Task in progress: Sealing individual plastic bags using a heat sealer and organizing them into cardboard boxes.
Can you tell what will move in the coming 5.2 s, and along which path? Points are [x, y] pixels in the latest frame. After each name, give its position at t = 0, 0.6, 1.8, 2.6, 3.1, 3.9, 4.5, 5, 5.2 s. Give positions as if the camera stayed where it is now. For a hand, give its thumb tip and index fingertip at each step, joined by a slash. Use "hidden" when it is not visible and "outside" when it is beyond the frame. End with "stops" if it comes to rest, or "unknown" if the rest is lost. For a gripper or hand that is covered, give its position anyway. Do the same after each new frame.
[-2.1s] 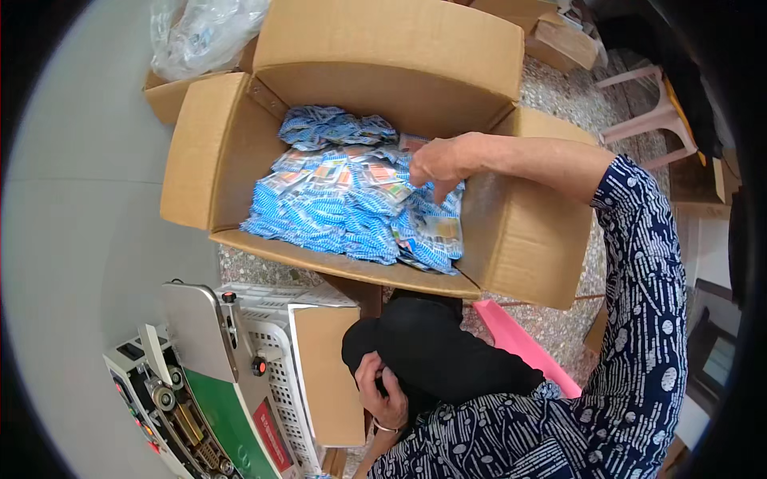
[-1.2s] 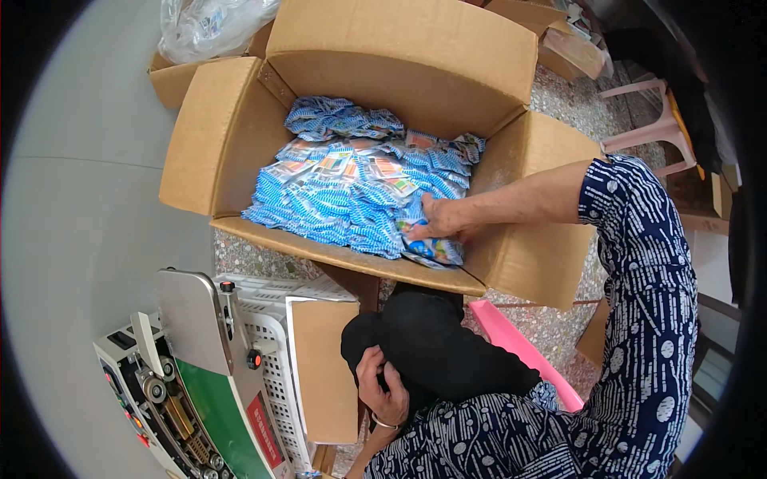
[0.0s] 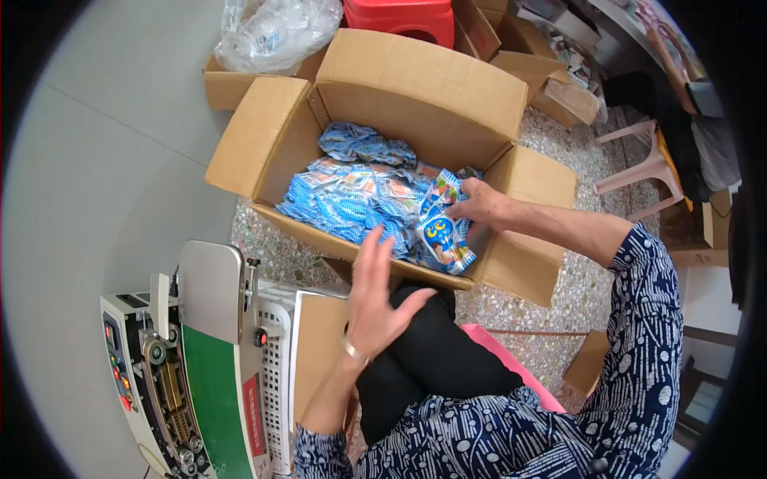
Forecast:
bunch of blue-striped plastic packets: [442, 225] [418, 345] [414, 389] stops
blue-edged packet with orange and yellow contents: hidden hidden [338, 402] [387, 332] [357, 332] [215, 305] [183, 320] stops
blue-edged packet with red contents: hidden hidden [379, 382] [383, 355] [330, 367] [281, 386] [292, 390] [283, 382] [289, 382]
left hand: [426, 291]/[390, 237] [441, 384]/[409, 319] [348, 397]/[356, 378] [391, 364]/[376, 353] [322, 369]/[317, 352] [280, 386]/[272, 376] [291, 390]/[284, 380] [283, 384]/[278, 374] [289, 383]/[283, 373]
right hand: [446, 214]/[452, 205] [421, 340]/[422, 334] [426, 378]/[422, 368] [396, 347]/[383, 328] [365, 346]/[357, 334] [215, 309]/[214, 304] [180, 328]/[189, 315] [188, 336]/[196, 320] [186, 327]/[193, 320]

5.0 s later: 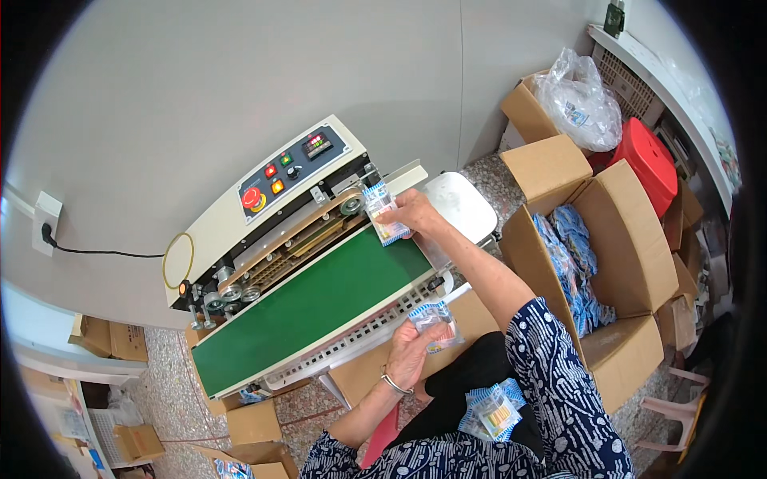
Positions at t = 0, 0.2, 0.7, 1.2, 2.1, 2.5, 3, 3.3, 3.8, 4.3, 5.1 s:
blue-edged packet with orange and yellow contents: [385, 212] [389, 212] [391, 213] [380, 218] [446, 252] [459, 270] [474, 282] [461, 275] [419, 222] [407, 211] [384, 216]
blue-edged packet with red contents: [436, 326] [440, 329] [439, 333] [439, 330] [425, 295] [438, 321] [447, 328] [440, 322] [412, 317] [413, 333] [419, 339]
left hand: [440, 327]/[441, 316] [445, 330]/[446, 320] [442, 333]/[443, 321] [442, 330]/[443, 320] [432, 297]/[433, 279] [442, 325]/[446, 304] [451, 328]/[453, 309] [444, 321]/[444, 303] [413, 313]/[413, 299] [413, 333]/[412, 319] [420, 338]/[419, 324]
right hand: [379, 221]/[392, 218] [384, 214]/[391, 216] [387, 215]/[391, 217] [374, 219]/[393, 215] [457, 252]/[443, 243] [451, 286]/[441, 278] [471, 290]/[459, 285] [460, 282]/[450, 278] [419, 229]/[417, 227] [406, 219]/[404, 217] [380, 221]/[387, 218]

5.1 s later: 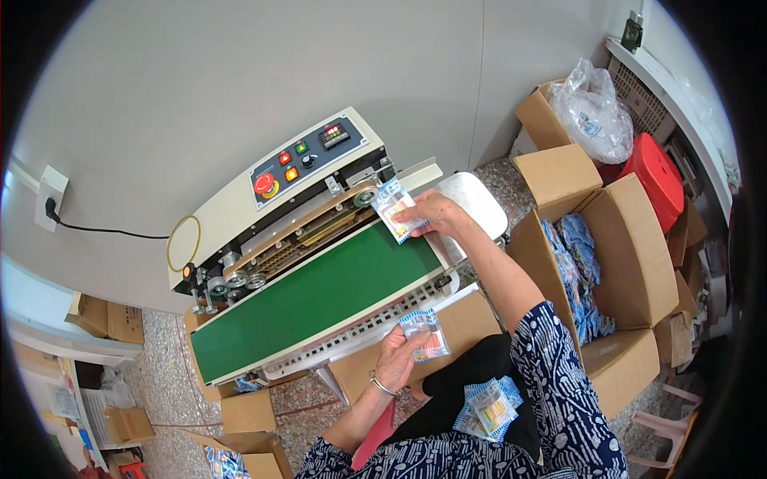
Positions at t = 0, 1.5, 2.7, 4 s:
blue-edged packet with orange and yellow contents: [398, 211] [233, 311] hidden hidden
blue-edged packet with red contents: [424, 335] [402, 251] [382, 216] [260, 338]
left hand: [425, 334]/[425, 320] [398, 245]/[382, 230] [424, 325]/[410, 304] [482, 396]/[487, 388]
right hand: [393, 216]/[400, 213] [417, 262]/[419, 266] [386, 223]/[393, 227] [505, 415]/[510, 396]

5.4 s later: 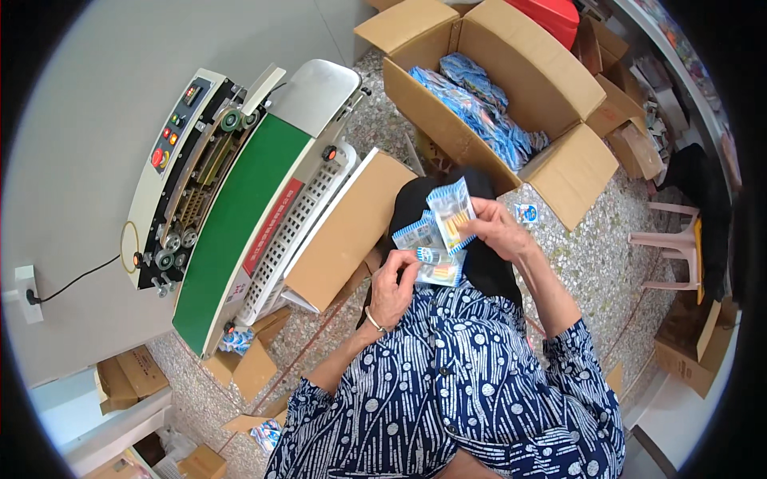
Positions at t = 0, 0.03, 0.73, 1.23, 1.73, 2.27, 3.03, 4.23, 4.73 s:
blue-edged packet with yellow contents: [453, 214] [453, 215] [351, 147] [265, 106] [255, 127] [215, 191] [215, 191] hidden hidden
blue-edged packet with pale multicolored contents: [436, 265] [435, 262] [322, 168] [286, 189] [290, 177] [254, 136] [249, 113] [199, 240] [199, 240]
blue-edged packet with green and yellow contents: hidden hidden [425, 254] [425, 254] [425, 254] [425, 254] [425, 254] [430, 258] [407, 242]
left hand: [416, 262]/[411, 259] [415, 257]/[411, 254] [350, 179]/[348, 167] [296, 194]/[295, 189] [304, 185]/[304, 178] [273, 146]/[278, 138] [322, 179]/[321, 171] [409, 252]/[411, 246] [386, 225]/[383, 218]
right hand: [459, 225]/[447, 214] [460, 226]/[448, 215] [367, 155]/[360, 148] [278, 114]/[277, 111] [265, 133]/[264, 130] [277, 141]/[285, 147] [268, 119]/[275, 122] [443, 220]/[443, 204] [434, 246]/[422, 213]

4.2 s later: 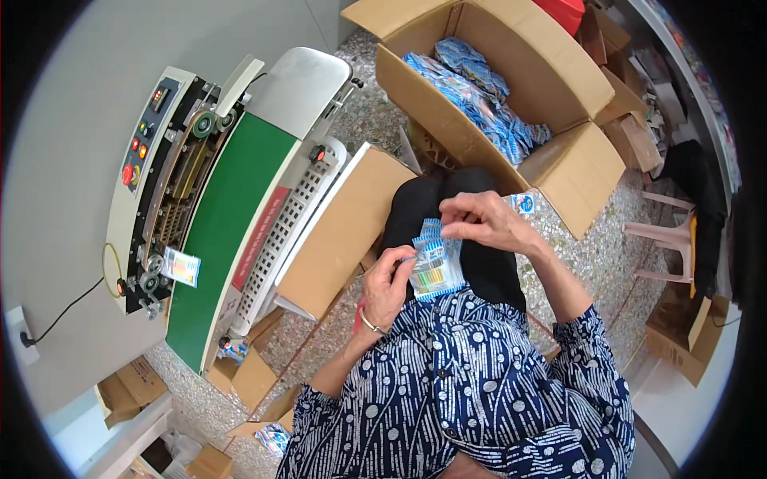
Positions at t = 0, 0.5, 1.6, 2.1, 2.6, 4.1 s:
blue-edged packet with pink contents: hidden [435, 247] [392, 143] [276, 96] [252, 119] [163, 292]
blue-edged packet with orange contents: hidden hidden [365, 165] [347, 192] [345, 196] [257, 114]
blue-edged packet with yellow and orange contents: hidden hidden [320, 164] [291, 201] [285, 202] [267, 185]
blue-edged packet with green and yellow contents: [431, 268] [408, 255] [360, 203] [332, 229] [328, 230] [306, 210]
left hand: [410, 262]/[410, 256] [384, 237]/[381, 229] [347, 181]/[342, 168] [320, 210]/[316, 197] [319, 215]/[314, 204] [296, 197]/[296, 188]
right hand: [448, 233]/[446, 213] [439, 261]/[424, 222] [391, 148]/[382, 148] [269, 101]/[270, 100] [242, 123]/[243, 122] [238, 111]/[252, 112]

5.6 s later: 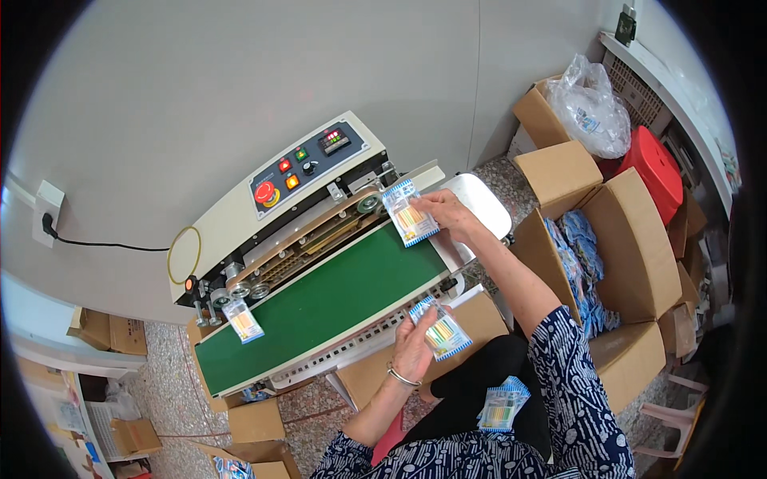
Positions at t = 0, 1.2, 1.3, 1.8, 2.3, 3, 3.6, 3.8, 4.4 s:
bunch of blue-striped plastic packets: [503, 405] [503, 405] [503, 405] [503, 405] [503, 405] [503, 405] [484, 382] [448, 363] [447, 354]
blue-edged packet with yellow and orange contents: [410, 213] [272, 304] [272, 304] [272, 304] [272, 304] hidden hidden hidden hidden
blue-edged packet with green and yellow contents: [441, 329] [430, 208] [422, 204] [383, 243] [220, 376] [220, 376] [220, 376] [220, 376] hidden
blue-edged packet with yellow-green contents: [500, 410] [500, 410] [500, 410] [500, 410] [500, 410] [532, 388] [524, 262] [457, 211] [404, 217]
left hand: [431, 310]/[437, 303] [434, 299]/[431, 281] [438, 310]/[435, 292] [456, 333]/[456, 317] [491, 395]/[491, 382] [517, 399]/[517, 381] [483, 388]/[484, 367] [448, 371]/[448, 346] [448, 359]/[448, 337]
right hand: [410, 201]/[407, 210] [422, 207]/[419, 209] [415, 202]/[413, 205] [383, 227]/[400, 230] [573, 323]/[565, 327] [542, 408]/[538, 399] [531, 278]/[521, 280] [458, 224]/[455, 228] [405, 226]/[414, 229]

